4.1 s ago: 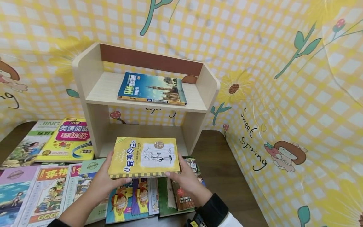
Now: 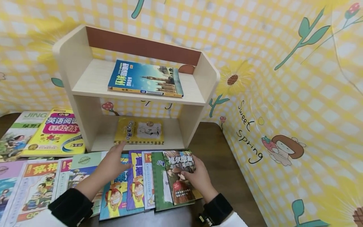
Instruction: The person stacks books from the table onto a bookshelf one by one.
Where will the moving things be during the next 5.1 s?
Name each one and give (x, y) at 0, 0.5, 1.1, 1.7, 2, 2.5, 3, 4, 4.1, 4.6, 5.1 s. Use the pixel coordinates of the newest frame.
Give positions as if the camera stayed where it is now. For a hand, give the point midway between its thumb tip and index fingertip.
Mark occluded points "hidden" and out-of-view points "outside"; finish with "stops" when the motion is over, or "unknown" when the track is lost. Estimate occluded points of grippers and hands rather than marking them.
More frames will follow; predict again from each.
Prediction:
dark Sherlock Holmes cartoon book: (181, 177) (183, 178) (182, 177) (183, 177) (184, 177) (176, 180) (155, 192) (148, 182) (146, 178) (143, 163) (138, 152)
left hand: (125, 152) (125, 171) (124, 184) (127, 187) (128, 188) (129, 187) (125, 184) (121, 180) (120, 178) (116, 166) (112, 157)
right hand: (181, 162) (191, 182) (189, 180) (189, 180) (194, 177) (189, 175) (171, 177) (168, 160) (169, 157) (163, 153) (156, 157)

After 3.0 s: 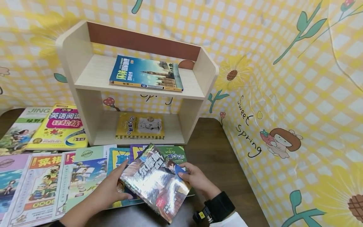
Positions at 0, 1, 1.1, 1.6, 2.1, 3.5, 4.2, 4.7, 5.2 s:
dark Sherlock Holmes cartoon book: (156, 182) (149, 173) (147, 170) (144, 154) (140, 145) (142, 135) (141, 130) (140, 126) (141, 124)
left hand: (127, 176) (123, 172) (122, 170) (118, 159) (114, 150) (122, 138) (122, 136) (121, 132) unknown
right hand: (172, 170) (169, 153) (170, 150) (163, 146) (156, 150) (152, 140) (153, 136) (152, 132) (153, 130)

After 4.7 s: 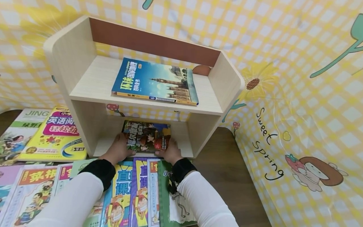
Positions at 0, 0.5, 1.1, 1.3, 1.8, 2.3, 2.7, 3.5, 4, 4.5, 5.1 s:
green Wimpy Kid book: (172, 197) (172, 197) (172, 197) (172, 197) (172, 197) (179, 195) (178, 193) (181, 190) (171, 193) (159, 206) (154, 209)
right hand: (159, 143) (159, 141) (159, 143) (167, 151) (189, 180) (183, 192) (181, 196) (189, 184) (179, 182) (169, 185) (163, 185)

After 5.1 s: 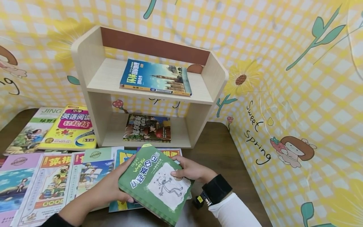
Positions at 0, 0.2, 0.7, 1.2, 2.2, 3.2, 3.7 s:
green Wimpy Kid book: (156, 183) (156, 183) (154, 173) (148, 154) (150, 118) (155, 89) (155, 80)
left hand: (131, 173) (131, 173) (126, 169) (119, 159) (116, 123) (126, 89) (127, 81)
right hand: (164, 167) (163, 165) (172, 149) (178, 147) (179, 128) (178, 97) (175, 90)

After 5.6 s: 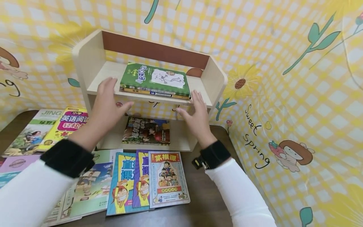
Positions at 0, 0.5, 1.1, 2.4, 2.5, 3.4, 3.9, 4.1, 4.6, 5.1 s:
pale blue cartoon book with red title banner: (168, 178) (168, 178) (168, 178) (169, 178) (169, 177) (165, 171) (162, 168) (160, 169) (159, 178) (160, 176)

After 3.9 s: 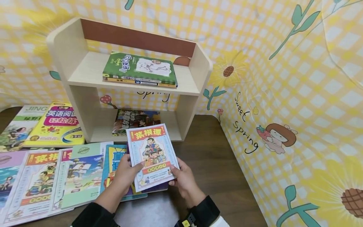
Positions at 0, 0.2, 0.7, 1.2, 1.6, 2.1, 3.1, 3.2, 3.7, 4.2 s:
pale blue cartoon book with red title banner: (153, 157) (151, 159) (149, 167) (151, 165) (149, 158) (141, 143) (143, 110) (143, 100) (138, 76) (139, 72)
left hand: (134, 157) (129, 153) (119, 147) (121, 157) (120, 154) (111, 148) (109, 113) (109, 103) (111, 78) (108, 71)
right hand: (166, 159) (165, 158) (167, 158) (170, 151) (174, 142) (165, 145) (170, 120) (169, 111) (163, 84) (159, 80)

